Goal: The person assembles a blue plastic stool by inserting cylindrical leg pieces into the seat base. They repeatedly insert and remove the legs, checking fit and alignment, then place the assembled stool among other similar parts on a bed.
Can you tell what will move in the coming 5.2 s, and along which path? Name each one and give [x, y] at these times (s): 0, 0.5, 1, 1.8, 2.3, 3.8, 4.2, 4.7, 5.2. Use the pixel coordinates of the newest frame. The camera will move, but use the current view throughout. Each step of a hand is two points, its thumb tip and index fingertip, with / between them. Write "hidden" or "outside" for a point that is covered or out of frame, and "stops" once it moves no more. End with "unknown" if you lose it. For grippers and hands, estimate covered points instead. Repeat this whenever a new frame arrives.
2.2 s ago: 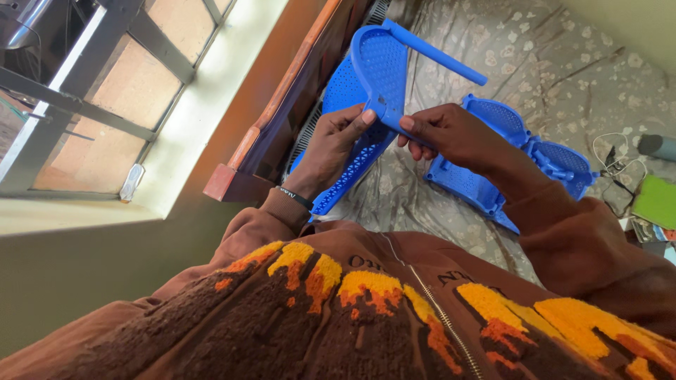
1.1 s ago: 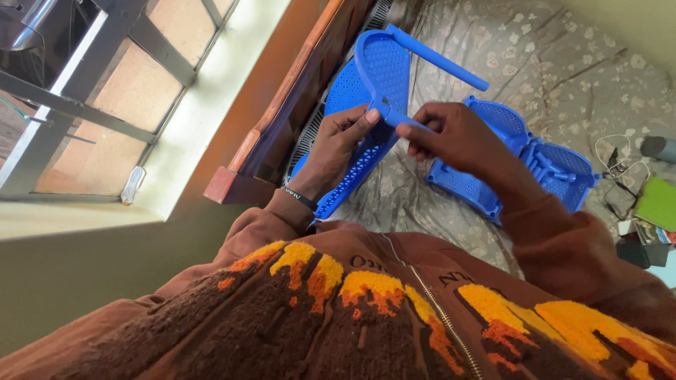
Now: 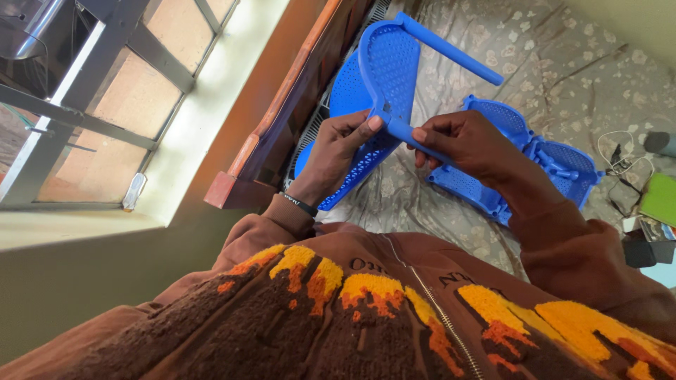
blue perforated plastic basket: [368, 111] [360, 116] [368, 109] [358, 116] [354, 115] [357, 121] stops
blue plastic leg tube: [435, 151] [423, 145] [423, 149] [413, 142] [425, 142] [414, 148] [422, 146] stops
blue plastic leg tube: [453, 52] [442, 66] [454, 66] [441, 71] [432, 60] [436, 74] [433, 70] [436, 71] [439, 70]
left hand: [375, 122]/[390, 128] [372, 123]/[386, 132] [374, 118]/[385, 130] [368, 120]/[380, 130] [364, 118]/[377, 123] [362, 122]/[373, 129] stops
right hand: [417, 135]/[415, 150] [404, 146]/[406, 159] [392, 146]/[408, 154] [403, 142]/[404, 160] [395, 147]/[400, 143] [400, 144]/[399, 157] [392, 153]/[408, 143] [395, 150]/[405, 150] [396, 143]/[403, 151]

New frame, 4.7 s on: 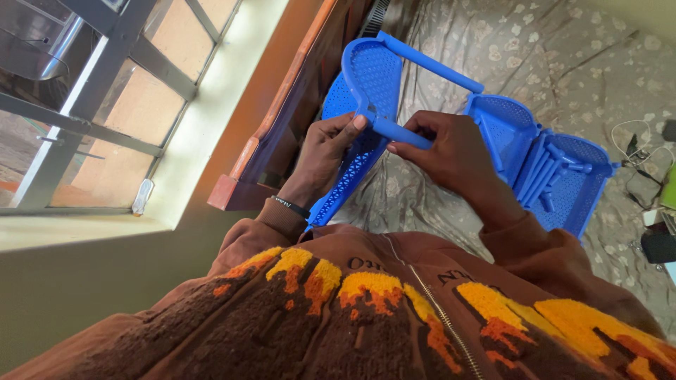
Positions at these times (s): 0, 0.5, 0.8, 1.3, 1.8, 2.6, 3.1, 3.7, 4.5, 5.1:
blue perforated plastic basket: [356, 121] [357, 121] [355, 121] [353, 119] [353, 119] [352, 120] [349, 128] [365, 105] [430, 99] [421, 108]
blue plastic leg tube: [423, 142] [424, 142] [416, 149] [414, 144] [408, 149] [435, 146] [469, 122] [515, 160] [499, 179] [498, 157]
blue plastic leg tube: [433, 64] [436, 64] [432, 63] [433, 64] [430, 64] [427, 63] [428, 59] [441, 26] hidden hidden
left hand: [361, 121]/[373, 130] [361, 122]/[373, 131] [360, 123]/[373, 128] [353, 118]/[367, 128] [351, 117]/[365, 127] [348, 115]/[364, 124] [328, 108]/[347, 116] [351, 124]/[358, 124] [402, 118]/[406, 110] [398, 131]/[401, 125]
right hand: [395, 147]/[405, 146] [395, 139]/[404, 147] [399, 132]/[399, 151] [385, 150]/[409, 132] [399, 126]/[399, 136] [389, 138]/[413, 129] [471, 130]/[480, 111] [523, 170]/[532, 167] [479, 186]/[486, 191] [484, 172]/[476, 173]

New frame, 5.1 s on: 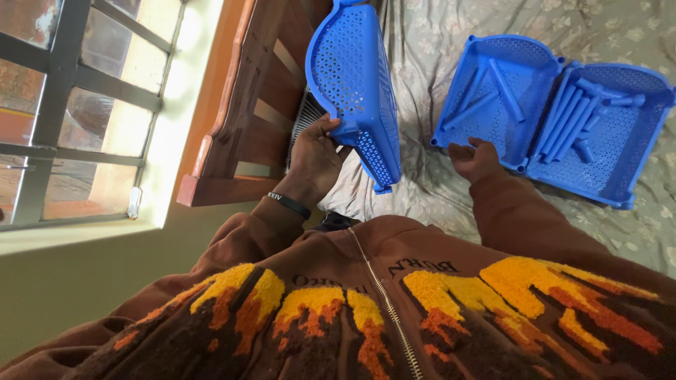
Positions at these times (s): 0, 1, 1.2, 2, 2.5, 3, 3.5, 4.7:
blue perforated plastic basket: [356, 93] [379, 96] [366, 106] [337, 136] [326, 142] [320, 135] [317, 133] [312, 134]
blue plastic leg tube: hidden [468, 17] [441, 13] [412, 51] [408, 71] [414, 77] [413, 76] [400, 81]
left hand: [335, 123]/[339, 114] [366, 167]/[375, 155] [354, 150]/[360, 136] [324, 126]/[331, 104] [310, 94]/[330, 99] [318, 88]/[335, 98] [314, 88]/[332, 102] [303, 91]/[322, 102]
right hand: [470, 137]/[462, 139] [376, 116]/[387, 95] [367, 132]/[381, 100] [346, 104]/[357, 65] [338, 117]/[344, 85] [361, 90]/[366, 89] [393, 64]/[386, 81] [378, 97]/[375, 119]

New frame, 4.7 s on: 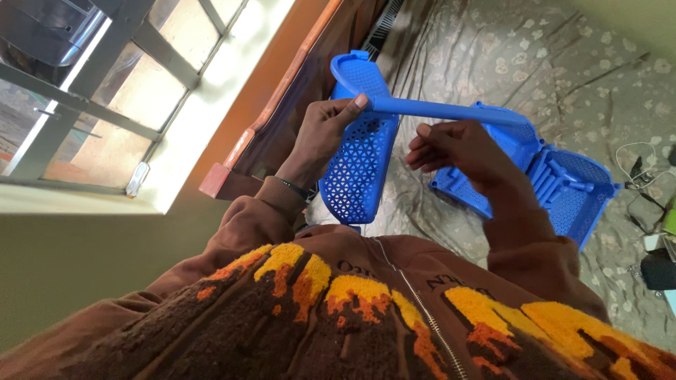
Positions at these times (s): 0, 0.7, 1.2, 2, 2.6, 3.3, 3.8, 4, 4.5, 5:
blue plastic leg tube: [452, 112] [433, 126] [434, 121] [434, 123] [446, 130] [445, 128] [444, 129] [445, 130] [438, 133] [426, 136]
left hand: [364, 100]/[374, 114] [369, 110]/[378, 119] [366, 110]/[376, 121] [366, 111]/[376, 121] [364, 111]/[374, 121] [365, 111]/[376, 122] [366, 112]/[376, 124] stops
right hand: [429, 120]/[418, 140] [412, 114]/[416, 132] [404, 122]/[414, 128] [392, 124]/[397, 109] [389, 135]/[404, 113] [382, 132]/[390, 112] [389, 127]/[402, 124] [385, 134]/[407, 118] [395, 127]/[406, 141] [399, 127]/[405, 140]

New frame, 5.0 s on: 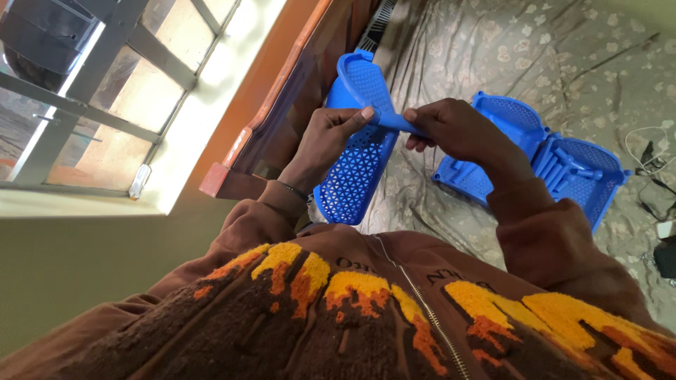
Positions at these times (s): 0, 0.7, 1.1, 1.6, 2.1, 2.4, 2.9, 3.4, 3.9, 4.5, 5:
blue perforated plastic basket: [357, 139] [354, 139] [355, 136] [357, 141] [355, 139] [355, 139] [356, 139] [354, 136] [352, 139] [357, 137] [375, 120]
blue plastic leg tube: [428, 131] [441, 130] [437, 128] [423, 128] [446, 128] [442, 128] [442, 128] [447, 131] [440, 131] [457, 142] [487, 152]
left hand: [369, 112]/[377, 125] [365, 111]/[374, 123] [366, 112]/[374, 127] [368, 114]/[374, 131] [366, 111]/[373, 126] [367, 111]/[374, 126] [368, 110]/[375, 126] [367, 110]/[373, 126] [364, 111]/[372, 125] [356, 107]/[361, 123] [359, 117]/[365, 126]
right hand: [400, 122]/[407, 136] [396, 133]/[410, 124] [399, 133]/[411, 132] [402, 122]/[410, 139] [396, 136]/[416, 122] [397, 126]/[409, 133] [395, 130]/[408, 127] [390, 137]/[414, 120] [394, 141]/[419, 127] [459, 111]/[452, 123] [512, 164]/[504, 163]

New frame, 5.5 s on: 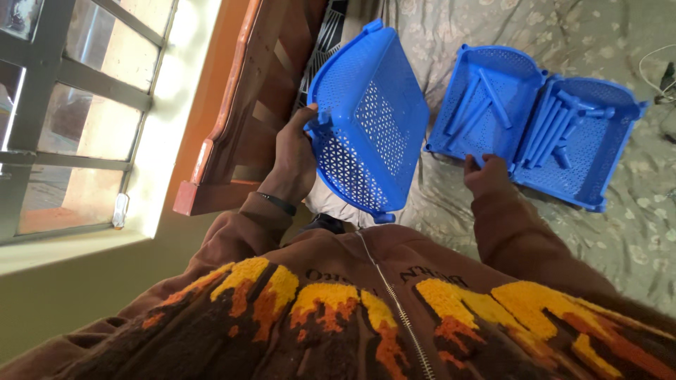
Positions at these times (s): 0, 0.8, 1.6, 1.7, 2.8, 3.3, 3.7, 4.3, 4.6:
blue perforated plastic basket: [370, 121] [371, 123] [358, 119] [359, 121] [406, 99] [414, 112] [405, 118] stops
blue plastic leg tube: [474, 153] [474, 114] stops
blue perforated plastic basket: [485, 109] [485, 109] [485, 109] [485, 109] [485, 109] [485, 109] [485, 109] [496, 135] [499, 140]
left hand: [311, 109]/[325, 112] [342, 113]/[349, 121] [404, 189]/[394, 176] [406, 195]/[400, 182] [341, 154]/[346, 150] [368, 142]/[368, 144] [382, 148]/[365, 136] [436, 168]/[427, 152] [434, 164]/[436, 153]
right hand: [487, 148]/[483, 146] [452, 141]/[440, 142] [397, 147]/[399, 155] [401, 155]/[402, 158] [444, 164]/[444, 159] [459, 204]/[455, 205] [490, 186]/[478, 193] [471, 196]/[473, 195] [472, 193]/[469, 191]

